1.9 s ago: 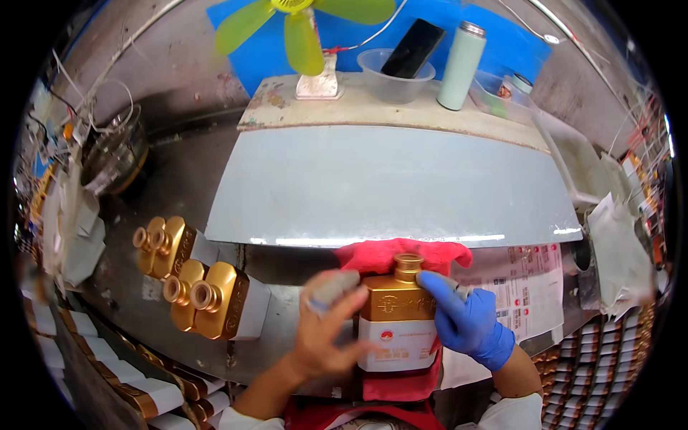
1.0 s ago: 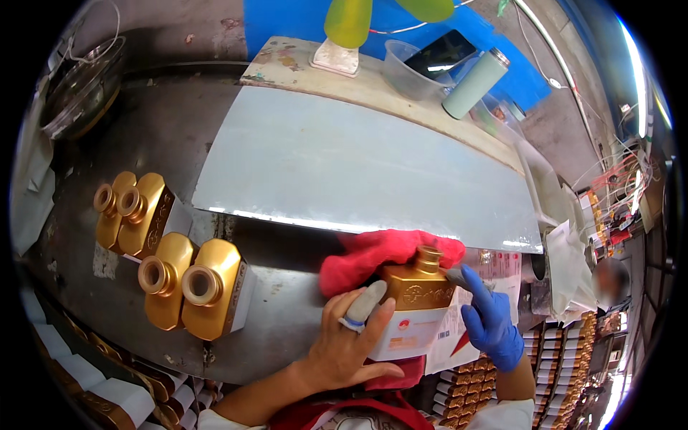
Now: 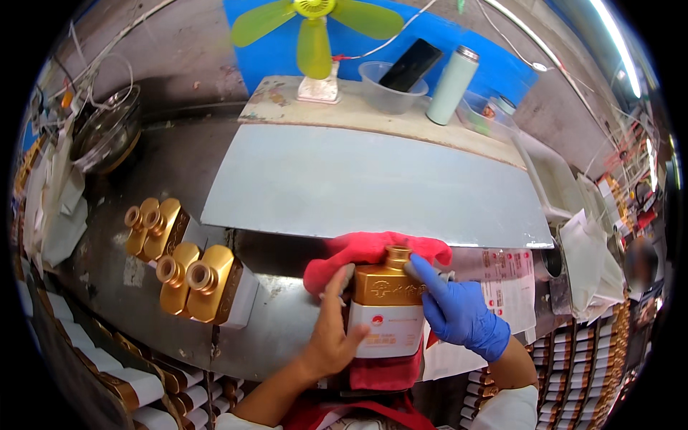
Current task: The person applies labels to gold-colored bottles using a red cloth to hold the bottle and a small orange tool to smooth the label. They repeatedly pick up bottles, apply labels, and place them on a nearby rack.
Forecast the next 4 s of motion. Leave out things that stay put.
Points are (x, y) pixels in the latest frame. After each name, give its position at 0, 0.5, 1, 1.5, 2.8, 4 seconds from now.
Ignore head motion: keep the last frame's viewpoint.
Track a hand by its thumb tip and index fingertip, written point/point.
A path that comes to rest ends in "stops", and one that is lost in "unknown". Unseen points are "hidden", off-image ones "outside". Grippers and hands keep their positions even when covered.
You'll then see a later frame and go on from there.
gold and white bottle: (387, 307) (389, 317) (390, 312) (508, 383) (458, 372) hidden
gold and white bottle: (222, 286) (222, 286) (222, 286) (222, 286) hidden (341, 312)
orange plastic scraper: (432, 338) (448, 309) (462, 282) hidden (441, 382) (468, 292)
left hand: (373, 326)/(342, 270) (370, 337)/(364, 308) (367, 344)/(339, 298) (397, 346)/(419, 307) (215, 283)/(168, 277) (311, 326)/(267, 264)
right hand: (428, 299)/(413, 257) (375, 292)/(364, 264) (409, 260)/(405, 260) (512, 415)/(525, 397) (462, 372)/(457, 375) (443, 282)/(457, 241)

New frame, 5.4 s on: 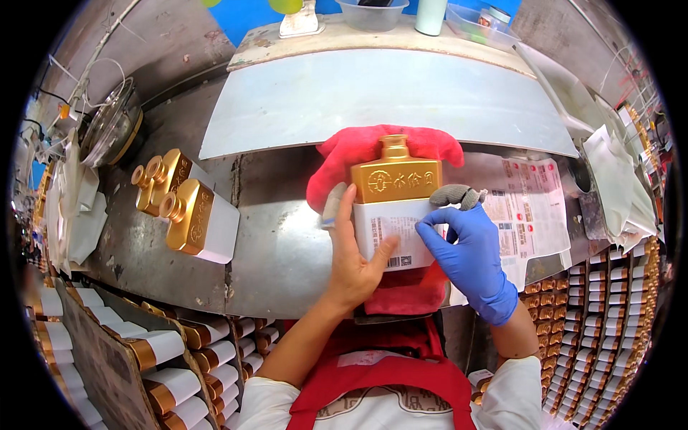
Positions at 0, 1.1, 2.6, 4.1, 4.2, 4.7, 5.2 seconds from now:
gold and white bottle: (398, 209) (399, 203) (422, 209) (397, 204) stops
orange plastic scraper: hidden (433, 266) (448, 275) (437, 272) (436, 272) hidden hidden
left hand: (397, 247)/(350, 189) (394, 212)/(347, 163) (426, 163)/(421, 116) (389, 225)/(340, 174) (396, 238)/(343, 178) (389, 257)/(341, 189) (389, 236)/(344, 177)
right hand: (424, 229)/(428, 225) (412, 216)/(433, 187) (443, 215)/(439, 195) (416, 221)/(423, 197) (416, 221)/(422, 197) (414, 249)/(431, 210) (411, 230)/(421, 202)

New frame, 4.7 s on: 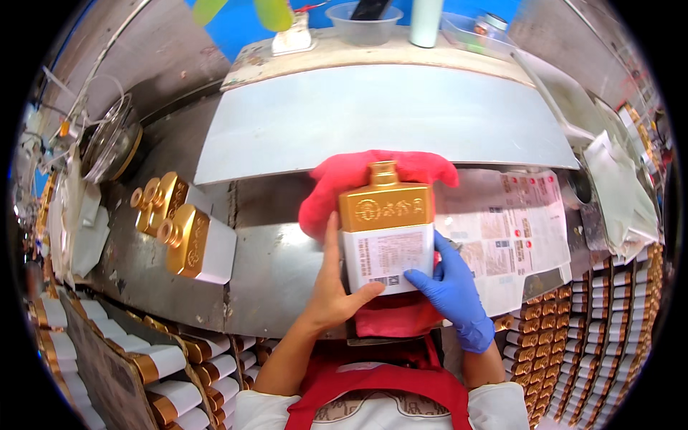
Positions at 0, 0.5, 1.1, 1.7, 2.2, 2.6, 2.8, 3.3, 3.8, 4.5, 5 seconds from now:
orange plastic scraper: hidden hidden (429, 303) (434, 305) (434, 306) (434, 299) (472, 263) (395, 265) (459, 217) (378, 314) (375, 198)
left hand: (380, 281)/(333, 214) (380, 261)/(335, 203) (389, 260)/(337, 203) (380, 264)/(337, 203) (383, 267)/(336, 201) (367, 255)/(334, 202) (365, 258)/(335, 204) (362, 266)/(333, 209) (367, 265)/(337, 208) (352, 268)/(346, 216) (339, 282)/(337, 238)
right hand: (406, 273)/(425, 231) (403, 253)/(415, 224) (412, 247)/(412, 224) (404, 265)/(414, 223) (404, 266)/(413, 223) (413, 246)/(417, 220) (476, 218)/(454, 213) (401, 265)/(412, 233) (449, 224)/(466, 204) (391, 319)/(377, 318) (371, 221)/(368, 203)

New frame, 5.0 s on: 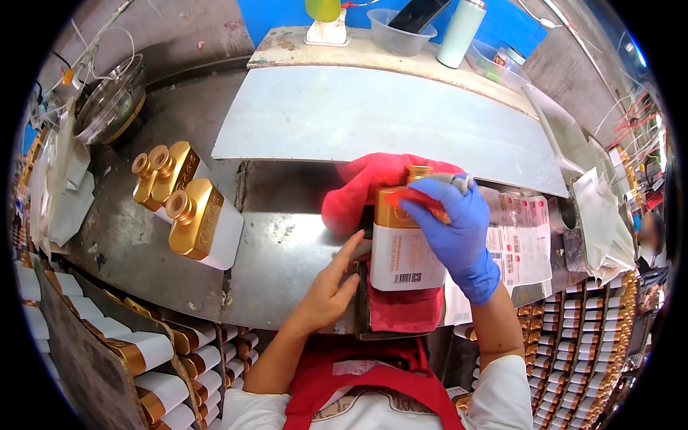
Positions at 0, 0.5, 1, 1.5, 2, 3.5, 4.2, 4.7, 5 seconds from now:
gold and white bottle: (409, 233) (408, 235) (403, 234) (418, 241) (397, 239) (382, 239) (375, 241) (391, 238) (391, 239)
orange plastic scraper: (414, 200) (422, 234) (443, 232) (469, 307) hidden (538, 261) (536, 247) (541, 266) (540, 289)
left hand: (354, 277)/(356, 234) (358, 291)/(347, 235) (397, 285)/(350, 221) (404, 294)/(414, 254) (373, 287)/(382, 257) (366, 287)/(371, 253) (354, 291)/(358, 260) (368, 288)/(376, 257) (369, 287)/(377, 256)
right hand: (406, 220)/(409, 203) (426, 261)/(425, 251) (450, 251)/(456, 245) (468, 274)/(467, 254) (431, 284)/(436, 244) (540, 236)/(542, 235) (551, 223)/(551, 225) (545, 239)/(543, 240) (531, 271)/(531, 276)

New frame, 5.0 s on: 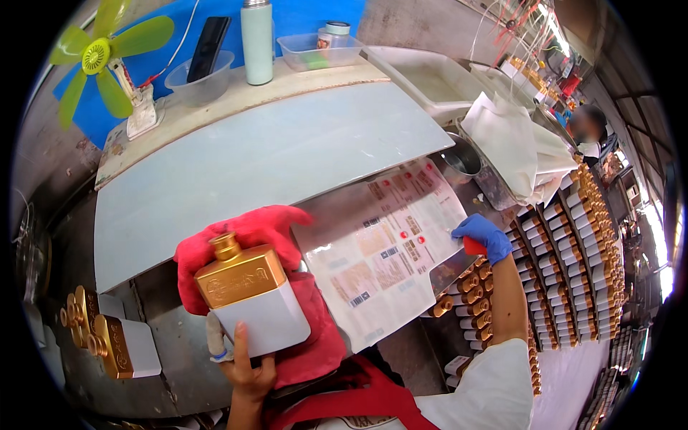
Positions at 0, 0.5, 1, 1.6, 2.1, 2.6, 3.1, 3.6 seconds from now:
orange plastic scraper: (473, 246) (489, 249) (504, 244) (443, 210) (464, 202) (427, 302) (319, 351) (325, 345)
left hand: (262, 347)/(241, 325) (258, 348)/(235, 326) (258, 348)/(235, 326) (262, 350)/(237, 329) (268, 345)/(244, 325) (281, 365)/(217, 322) (242, 325)/(208, 282) (265, 328)/(208, 289)
right hand: (453, 234)/(457, 237) (468, 237)/(480, 237) (487, 220)/(488, 227) (441, 179)/(447, 181) (466, 166)/(468, 166) (396, 258)/(399, 253) (281, 315)/(286, 308) (287, 309)/(295, 302)

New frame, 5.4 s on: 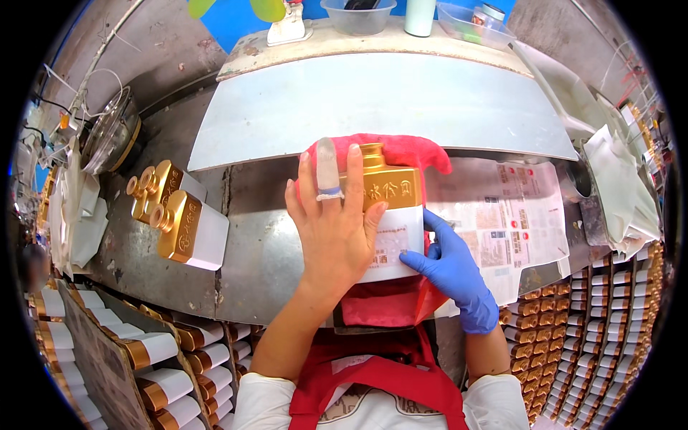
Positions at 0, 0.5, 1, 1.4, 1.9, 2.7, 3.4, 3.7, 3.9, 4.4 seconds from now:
left hand: (378, 204)/(356, 151) (359, 215)/(333, 165) (361, 255)/(327, 198) (380, 264)/(331, 198) (376, 254)/(328, 191) (366, 249)/(318, 198) (368, 259)/(329, 202) (372, 258)/(334, 201) (370, 253)/(329, 196) (366, 239)/(325, 186)
right hand: (401, 257)/(418, 215) (405, 231)/(417, 200) (396, 246)/(412, 205) (407, 244)/(416, 205) (393, 256)/(408, 211) (399, 241)/(418, 197) (385, 250)/(410, 207) (389, 248)/(410, 205) (389, 250)/(410, 204) (399, 236)/(415, 200)

